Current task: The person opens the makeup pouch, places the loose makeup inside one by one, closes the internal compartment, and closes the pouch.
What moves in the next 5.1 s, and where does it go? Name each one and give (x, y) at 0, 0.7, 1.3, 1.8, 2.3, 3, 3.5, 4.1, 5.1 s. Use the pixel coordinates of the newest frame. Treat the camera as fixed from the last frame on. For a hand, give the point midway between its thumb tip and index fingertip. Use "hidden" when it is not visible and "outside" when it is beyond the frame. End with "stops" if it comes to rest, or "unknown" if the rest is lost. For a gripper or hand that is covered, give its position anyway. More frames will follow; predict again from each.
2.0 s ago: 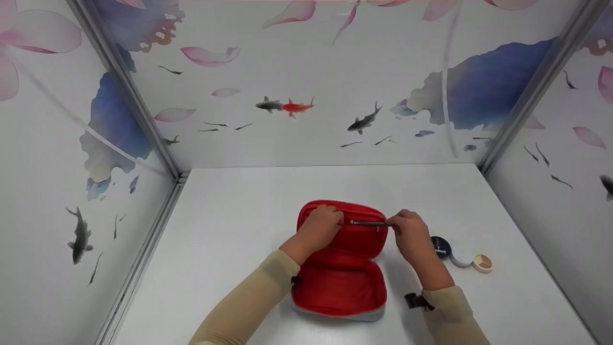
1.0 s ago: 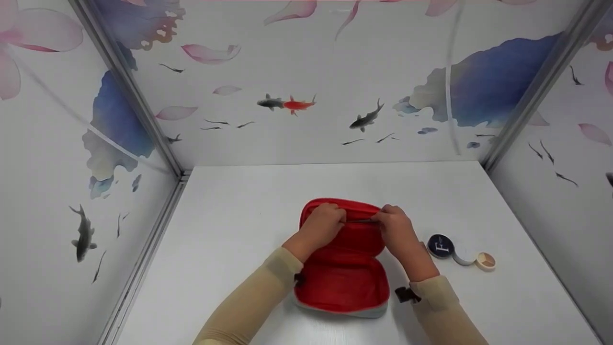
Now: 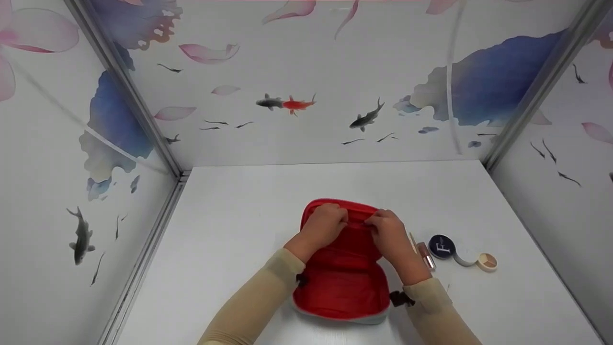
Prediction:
right hand: (372, 224) (374, 225) (387, 228) (412, 235) (423, 247) (423, 250) (420, 253) (421, 255) (416, 260)

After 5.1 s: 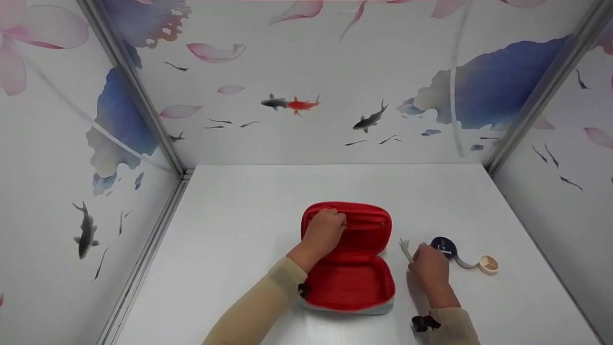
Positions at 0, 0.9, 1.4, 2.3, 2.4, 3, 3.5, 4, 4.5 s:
thin beige makeup brush: (410, 259) (404, 226) (386, 210) (372, 212) (371, 213) (366, 217) (358, 227) (349, 238) (349, 238)
right hand: (418, 262) (408, 228) (390, 213) (375, 212) (374, 213) (371, 220) stops

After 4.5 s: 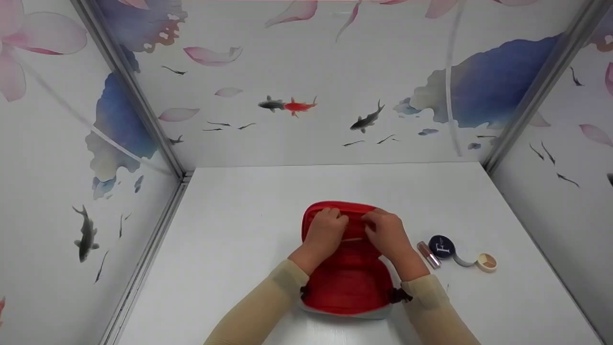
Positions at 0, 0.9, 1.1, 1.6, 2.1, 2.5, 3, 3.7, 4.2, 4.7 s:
pink lip gloss tube with silver cap: (428, 255) hidden hidden (428, 255) (427, 254) (425, 256) (423, 258) (410, 252) (380, 254) (352, 271)
left hand: (350, 223) (347, 218) (346, 216) (343, 214) (336, 224) (322, 237) (309, 255) (310, 262) stops
right hand: (367, 222) (410, 226) (424, 237) (428, 251) (434, 255) (433, 258) (430, 261) (416, 254) (385, 255) (352, 271)

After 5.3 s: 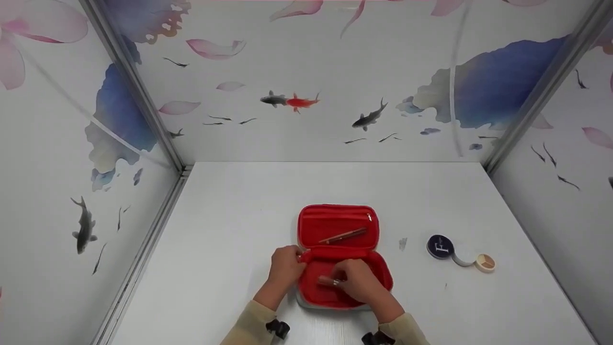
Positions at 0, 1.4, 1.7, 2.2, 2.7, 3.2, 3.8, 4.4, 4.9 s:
pink lip gloss tube with silver cap: (331, 282) (323, 297) stops
right hand: (332, 282) (328, 286) (343, 274) (370, 256) (386, 253) (394, 245) (415, 232) (424, 235) (427, 239)

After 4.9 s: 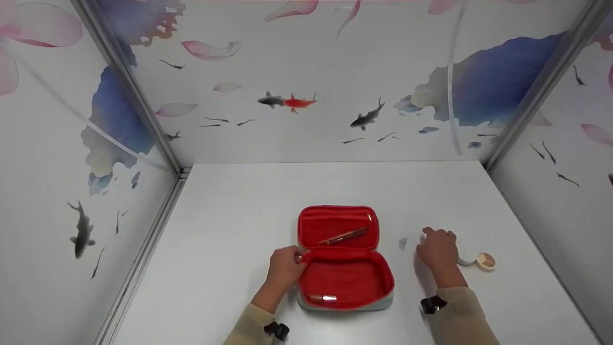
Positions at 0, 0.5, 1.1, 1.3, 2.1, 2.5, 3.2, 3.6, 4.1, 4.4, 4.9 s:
round navy powder jar: hidden (434, 246) (430, 244) (428, 244) (418, 242) (401, 238) (369, 236) (348, 244) (332, 254) (326, 258) (321, 264)
right hand: (427, 238) (428, 240) (424, 242) (423, 244) (412, 243) (395, 237) (362, 235) (341, 246) (327, 255) (322, 262) (315, 268)

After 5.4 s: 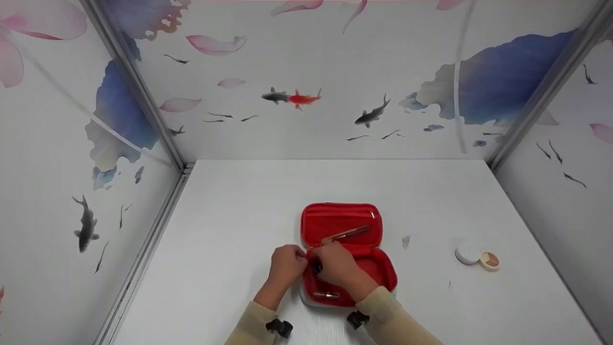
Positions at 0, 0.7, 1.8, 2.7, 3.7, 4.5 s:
right hand: (318, 266) (318, 267) (363, 243) (403, 232) (447, 237) (456, 247)

